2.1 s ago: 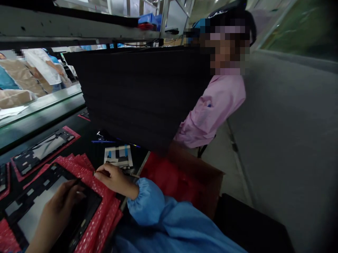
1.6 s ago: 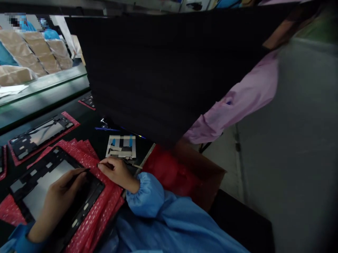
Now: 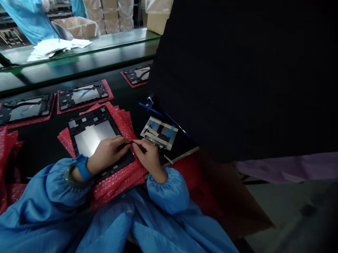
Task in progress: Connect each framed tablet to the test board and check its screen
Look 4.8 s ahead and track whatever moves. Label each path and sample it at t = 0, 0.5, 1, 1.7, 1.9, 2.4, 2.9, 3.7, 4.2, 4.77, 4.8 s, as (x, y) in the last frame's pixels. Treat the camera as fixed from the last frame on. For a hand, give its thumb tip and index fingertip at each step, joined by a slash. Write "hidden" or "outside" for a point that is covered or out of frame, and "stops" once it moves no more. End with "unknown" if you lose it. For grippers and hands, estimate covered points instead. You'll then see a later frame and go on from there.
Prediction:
left hand: (129, 145)/(131, 145) (129, 144)/(130, 145) (128, 144)/(130, 144) (130, 145)/(131, 145) (130, 146)/(132, 144) (130, 144)/(131, 145) (129, 145)/(131, 145) (128, 146)/(130, 146) (127, 145)/(128, 147) (78, 134)/(74, 123) (74, 133)/(69, 124)
right hand: (134, 144)/(129, 144) (135, 143)/(130, 143) (135, 143)/(131, 144) (135, 143)/(130, 143) (137, 143)/(132, 143) (137, 143)/(132, 144) (137, 143)/(132, 144) (134, 145)/(130, 147) (133, 145)/(129, 146) (116, 171)/(110, 165) (114, 171)/(109, 167)

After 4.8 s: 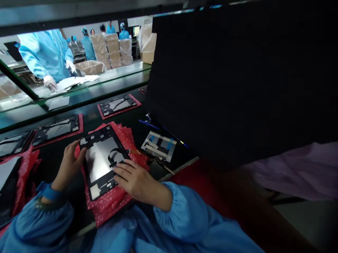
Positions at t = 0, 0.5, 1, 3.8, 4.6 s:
black framed tablet screen: (105, 161) (105, 160) (139, 143) (114, 135) (126, 135)
orange test board flex cable: (135, 153) (144, 154) (156, 157) hidden hidden
left hand: (86, 148)/(82, 141) (82, 150)/(80, 145) (94, 153)/(87, 142) (95, 170)/(121, 177) (100, 174)/(123, 167)
right hand: (119, 181)/(114, 178) (114, 175)/(111, 171) (165, 159)/(161, 152) (136, 154)/(138, 132) (175, 133)/(153, 129)

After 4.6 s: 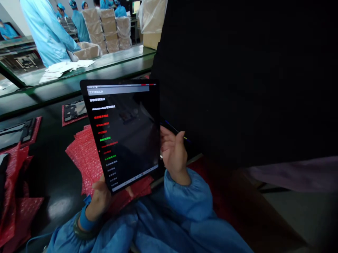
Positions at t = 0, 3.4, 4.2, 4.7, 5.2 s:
black framed tablet screen: (126, 132) hidden (95, 137) (98, 133) (105, 131)
black framed tablet with red bubble sleeve: hidden hidden (226, 135) (165, 97) (146, 111)
right hand: (183, 131)/(156, 125) outside/(325, 246) unknown

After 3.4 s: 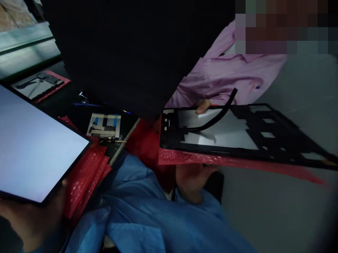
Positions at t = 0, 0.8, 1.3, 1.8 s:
black framed tablet screen: hidden outside outside (16, 143)
black framed tablet with red bubble sleeve: (238, 137) (127, 99) (76, 80) (69, 102)

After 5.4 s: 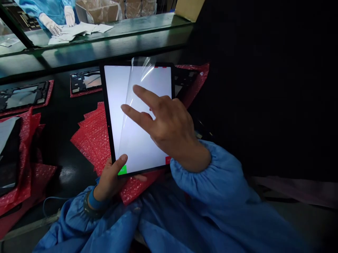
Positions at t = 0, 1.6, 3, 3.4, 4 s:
black framed tablet screen: (139, 118) (128, 114) hidden hidden (138, 129)
clear protective film: (138, 88) (155, 165) (146, 157) (145, 158) (145, 153)
left hand: (130, 154)/(138, 149) (130, 171)/(126, 168) unknown
right hand: (144, 111)/(125, 106) (200, 157)/(192, 144) (195, 150)/(181, 154) (194, 153)/(180, 153) (190, 154)/(181, 154)

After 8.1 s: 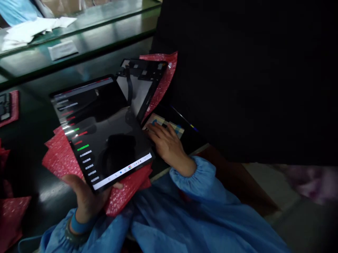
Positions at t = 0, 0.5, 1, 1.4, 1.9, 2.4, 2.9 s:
black framed tablet screen: hidden (107, 132) (121, 148) (96, 164) stops
orange test board flex cable: hidden hidden hidden (140, 159) (125, 151) (134, 151) (151, 136)
right hand: (154, 139)/(142, 132) (151, 175)/(146, 145) (130, 186)/(109, 168) (98, 219)/(93, 189) (125, 151)/(125, 153) (136, 148)/(133, 155) (169, 116)/(164, 119)

